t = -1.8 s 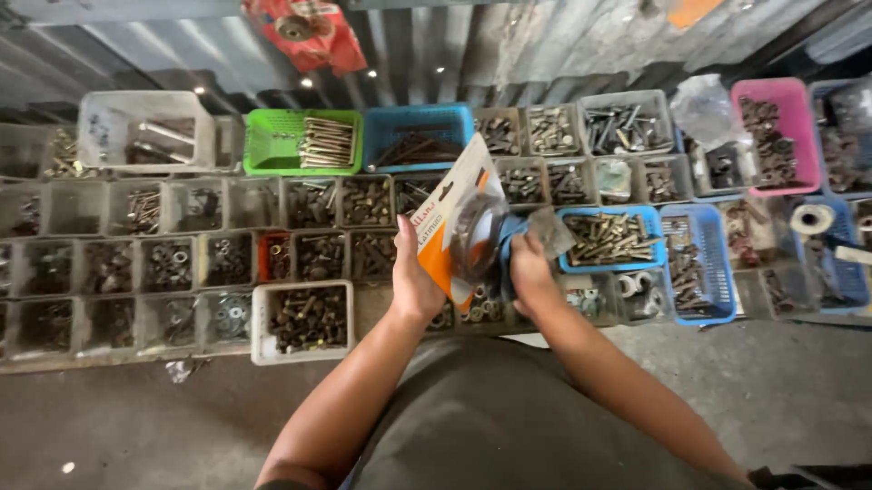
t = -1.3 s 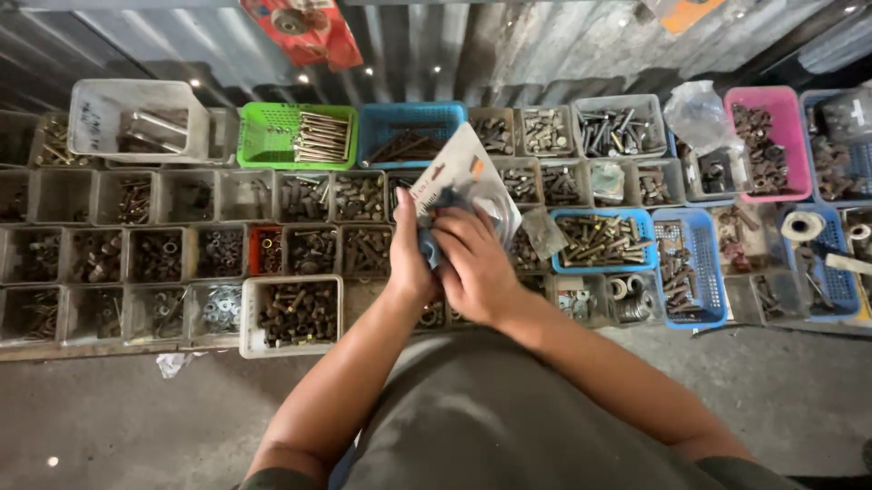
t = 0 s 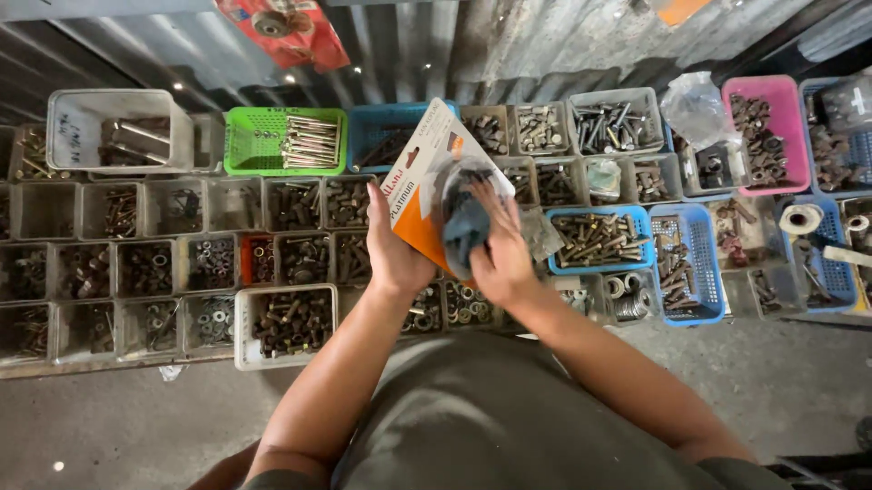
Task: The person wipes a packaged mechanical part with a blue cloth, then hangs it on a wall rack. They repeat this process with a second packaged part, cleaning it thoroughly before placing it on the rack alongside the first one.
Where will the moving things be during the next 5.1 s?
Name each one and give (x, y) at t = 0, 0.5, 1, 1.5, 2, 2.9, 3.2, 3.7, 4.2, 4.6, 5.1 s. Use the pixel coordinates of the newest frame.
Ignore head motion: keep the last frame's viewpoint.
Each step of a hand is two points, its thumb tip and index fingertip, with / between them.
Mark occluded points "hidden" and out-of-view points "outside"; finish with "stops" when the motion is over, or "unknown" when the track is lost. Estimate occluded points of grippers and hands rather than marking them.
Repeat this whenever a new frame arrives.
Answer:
orange and white clutch plate package: (443, 188) (434, 184) (437, 187) (466, 226) (462, 220) (447, 199) (443, 172) (470, 230) (471, 242) (481, 247) (494, 245)
blue cloth: (465, 220) (477, 243) (456, 253) (471, 215) (488, 162) (496, 169) (481, 232) (469, 169) (481, 185) (491, 164) (544, 232)
left hand: (359, 169)/(421, 162) (340, 165)/(403, 154) (348, 161)/(410, 157) (435, 190)/(468, 196) (428, 207)/(452, 169) (379, 202)/(431, 158) (368, 220)/(410, 154) (420, 223)/(461, 177) (432, 204)/(474, 180) (440, 209)/(491, 194) (402, 210)/(439, 212)
right hand: (474, 240)/(467, 190) (487, 266)/(477, 206) (460, 261)/(446, 227) (486, 219)/(478, 173) (484, 175)/(492, 154) (496, 173)/(497, 149) (477, 217)/(466, 217) (463, 179)/(483, 147) (472, 194)/(465, 166) (493, 176)/(493, 120) (538, 205)/(528, 205)

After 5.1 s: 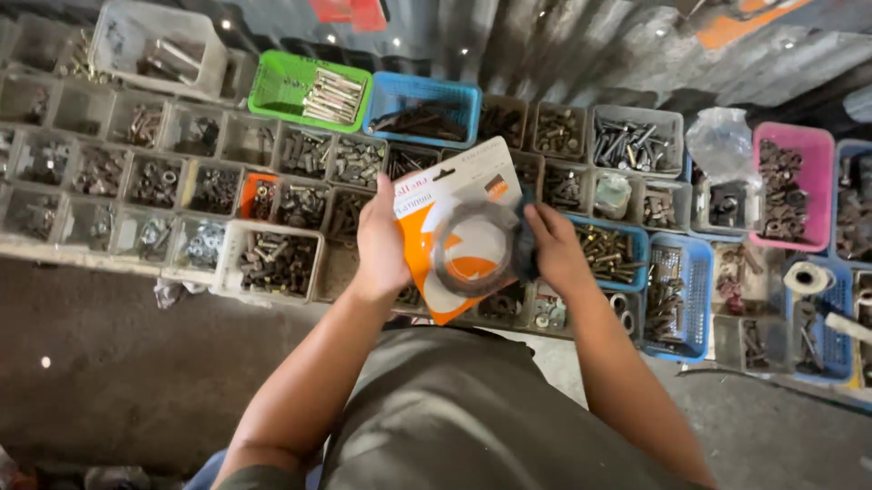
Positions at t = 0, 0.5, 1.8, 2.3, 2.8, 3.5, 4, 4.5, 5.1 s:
orange and white clutch plate package: (461, 231) (497, 196) (427, 151) (445, 137) (461, 192) (472, 216) (426, 226) (430, 233) (400, 211)
blue cloth: (526, 238) (562, 175) (460, 236) (418, 181) (488, 169) (411, 215) (428, 206) (389, 217) (384, 206)
left hand: (379, 176)/(415, 187) (485, 213)/(493, 218) (403, 134)/(440, 142) (402, 141)/(444, 167) (431, 201)/(443, 239) (421, 238)/(459, 259) (400, 232)/(407, 267) (390, 224)/(398, 256) (362, 205)/(375, 238)
right hand: (524, 209)/(519, 208) (564, 190)/(561, 174) (458, 250)/(451, 230) (411, 189)/(399, 163) (506, 131)/(517, 113) (421, 229)/(403, 206) (426, 193)/(436, 161) (383, 253)/(389, 224) (397, 231)/(386, 209)

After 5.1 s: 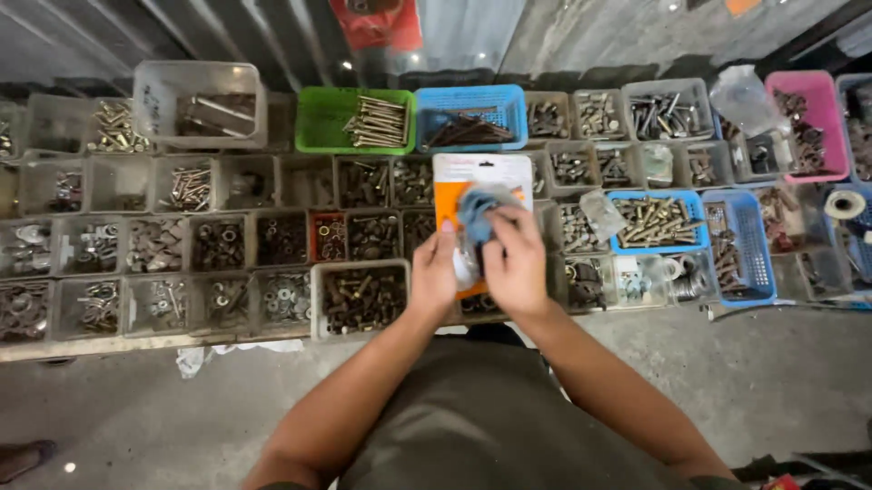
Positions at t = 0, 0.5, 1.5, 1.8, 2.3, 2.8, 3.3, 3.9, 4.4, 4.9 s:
orange and white clutch plate package: (482, 218) (506, 222) (598, 127) stops
blue cloth: (478, 215) (569, 215) hidden hidden hidden hidden hidden hidden (698, 108) (607, 140)
orange and white clutch plate package: hidden hidden hidden hidden hidden hidden hidden hidden outside (525, 150)
left hand: (448, 220)/(467, 249) (482, 219)/(487, 240) unknown
right hand: (496, 236)/(481, 217) (577, 230)/(569, 209) outside unknown

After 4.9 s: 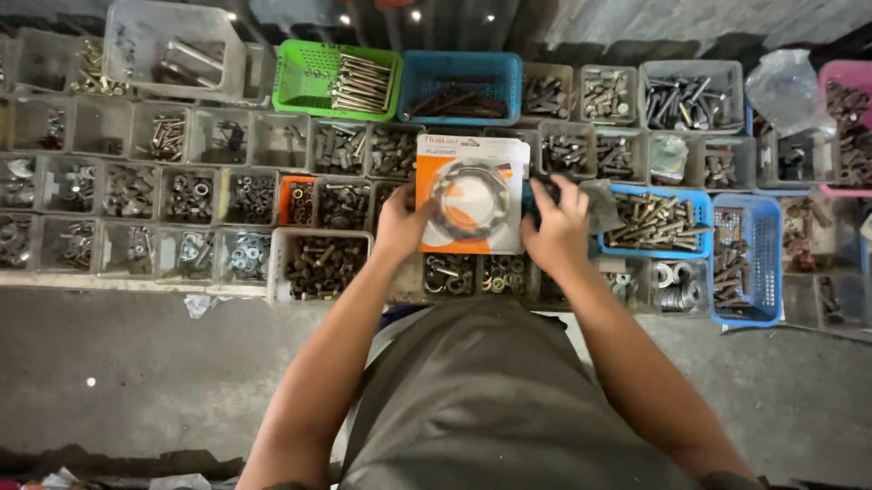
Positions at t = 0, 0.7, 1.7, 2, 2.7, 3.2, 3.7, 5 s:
blue cloth: (540, 201) (427, 190) (545, 167) (506, 197) (455, 228) (491, 196) (452, 195) (527, 186)
orange and white clutch plate package: (470, 195) (484, 181) (523, 190) (515, 185) (442, 176) (437, 191) (459, 196) (527, 212)
left hand: (436, 204)/(423, 190) (437, 194)/(447, 190) (488, 201)/(496, 173) (446, 183)/(488, 167) (385, 168)/(389, 147) (374, 175)/(384, 158) (425, 182)/(440, 168) (505, 215)/(515, 223)
right hand: (527, 218)/(532, 183) (432, 217)/(422, 187) (535, 150)/(527, 145) (481, 233)/(469, 214) (468, 269)/(461, 254) (517, 213)/(503, 204) (462, 231)/(446, 206) (530, 215)/(520, 184)

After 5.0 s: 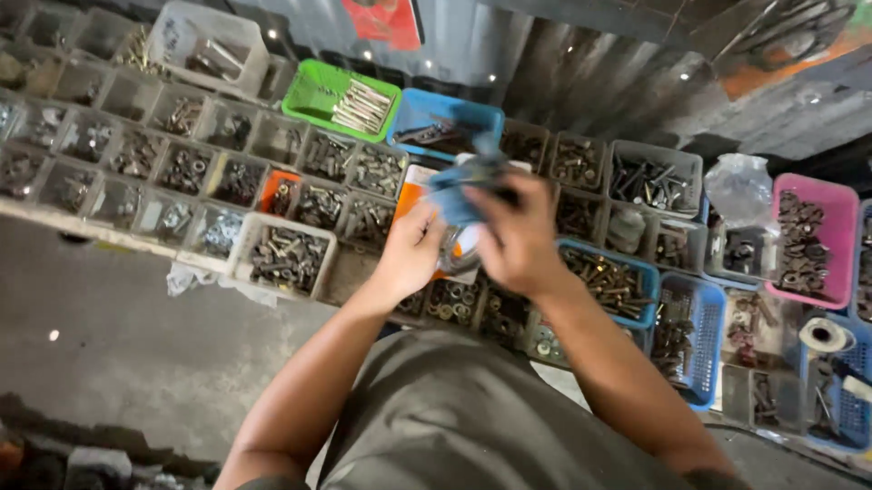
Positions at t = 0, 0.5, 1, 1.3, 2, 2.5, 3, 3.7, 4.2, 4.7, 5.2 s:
blue cloth: (466, 188) (511, 212) (462, 199) (485, 193) (404, 229) (423, 204) (422, 211) (413, 204) (398, 203) (476, 195) (420, 148)
orange and white clutch plate package: (470, 218) (471, 226) (469, 218) (447, 215) (414, 173) (422, 187) (417, 198) (443, 206) (377, 115) (395, 132) (437, 165)
left hand: (449, 215)/(457, 225) (425, 244)/(441, 226) (432, 212)/(446, 198) (411, 211)/(429, 194) (381, 155)/(398, 140) (386, 180)/(402, 169) (388, 179)/(404, 166) (406, 193)/(424, 176) (347, 124)/(346, 97) (335, 119)/(345, 99) (397, 144)/(418, 134)
right hand: (474, 222)/(467, 189) (521, 199)/(509, 189) (454, 211)/(462, 216) (485, 196)/(494, 210) (383, 257)/(396, 249) (419, 225)/(422, 206) (430, 229)/(422, 203) (413, 214)/(406, 186) (384, 213)/(389, 210) (468, 197)/(486, 170) (388, 187)/(381, 146)

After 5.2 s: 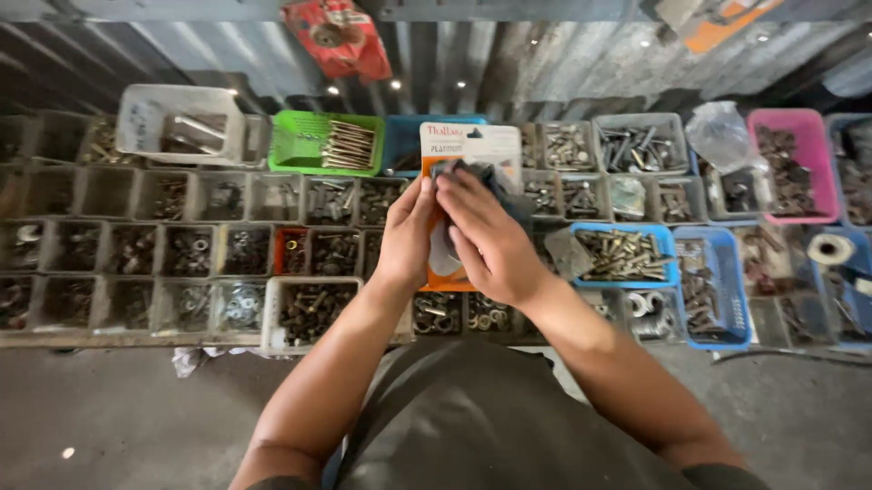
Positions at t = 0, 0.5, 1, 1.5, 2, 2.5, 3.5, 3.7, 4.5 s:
blue cloth: (470, 181) (427, 189) (456, 185) (447, 246) (488, 193) (497, 189) (461, 215) (460, 195) (467, 232)
orange and white clutch plate package: (470, 191) (481, 196) (479, 185) (434, 177) (463, 201) (466, 180) (460, 164) (471, 162) (462, 152)
left hand: (429, 182)/(441, 167) (432, 209)/(451, 209) (447, 190)/(455, 164) (399, 177)/(399, 157) (434, 195)/(439, 179) (436, 178)/(440, 157) (433, 162)/(442, 136) (442, 177)/(451, 150) (426, 195)/(448, 172)
right hand: (447, 226)/(433, 190) (435, 214)/(427, 170) (452, 207)/(448, 177) (447, 263)/(437, 246) (490, 205)/(501, 177) (506, 202)/(489, 178) (470, 232)/(454, 217) (474, 216)/(440, 188) (482, 186)/(468, 214)

